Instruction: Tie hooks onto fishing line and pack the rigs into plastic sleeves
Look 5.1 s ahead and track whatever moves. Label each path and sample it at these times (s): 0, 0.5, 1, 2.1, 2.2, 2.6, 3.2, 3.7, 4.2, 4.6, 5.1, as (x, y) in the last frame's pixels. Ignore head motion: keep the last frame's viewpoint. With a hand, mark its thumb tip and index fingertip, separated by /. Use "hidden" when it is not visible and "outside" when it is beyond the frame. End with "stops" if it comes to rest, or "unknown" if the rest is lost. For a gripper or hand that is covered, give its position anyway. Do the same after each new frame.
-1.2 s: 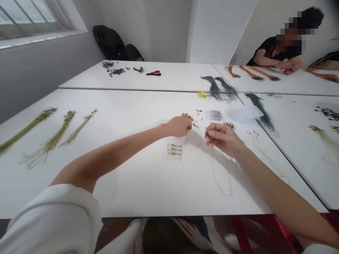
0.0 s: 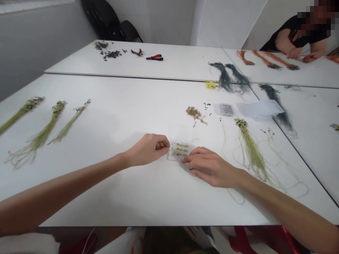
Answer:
thin green fishing line rig: (229, 189) (231, 190) (231, 190) (230, 190) (231, 190) (231, 170) (228, 185) (227, 187) (227, 187) (225, 179) (225, 178)
left hand: (169, 149)/(169, 151) (172, 153)/(167, 150) (172, 153)/(168, 151) (171, 153)/(167, 152) (171, 154)/(167, 153) (176, 150)/(174, 151) (183, 153)/(182, 155) (181, 152)/(181, 155) (183, 153)/(182, 154) stops
right hand: (195, 172)/(193, 174) (195, 173)/(193, 176) (195, 172)/(194, 176) (195, 172)/(193, 176) (196, 170)/(193, 173) (258, 137)/(254, 137) (196, 152)/(193, 148) (188, 155)/(187, 156) (189, 154)/(189, 156) (186, 156)/(195, 159) (186, 157)/(194, 158)

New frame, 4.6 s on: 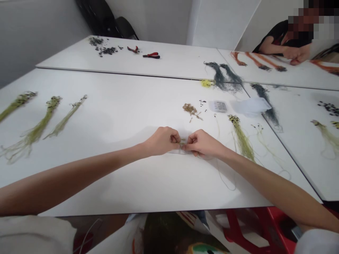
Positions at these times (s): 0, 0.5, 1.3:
thin green fishing line rig: (219, 168) (218, 167) (218, 161)
left hand: (181, 146)/(179, 146) (180, 147)/(179, 145) (171, 141)/(170, 141)
right hand: (183, 149)/(191, 151) (183, 149)/(191, 150) (197, 136)/(201, 139)

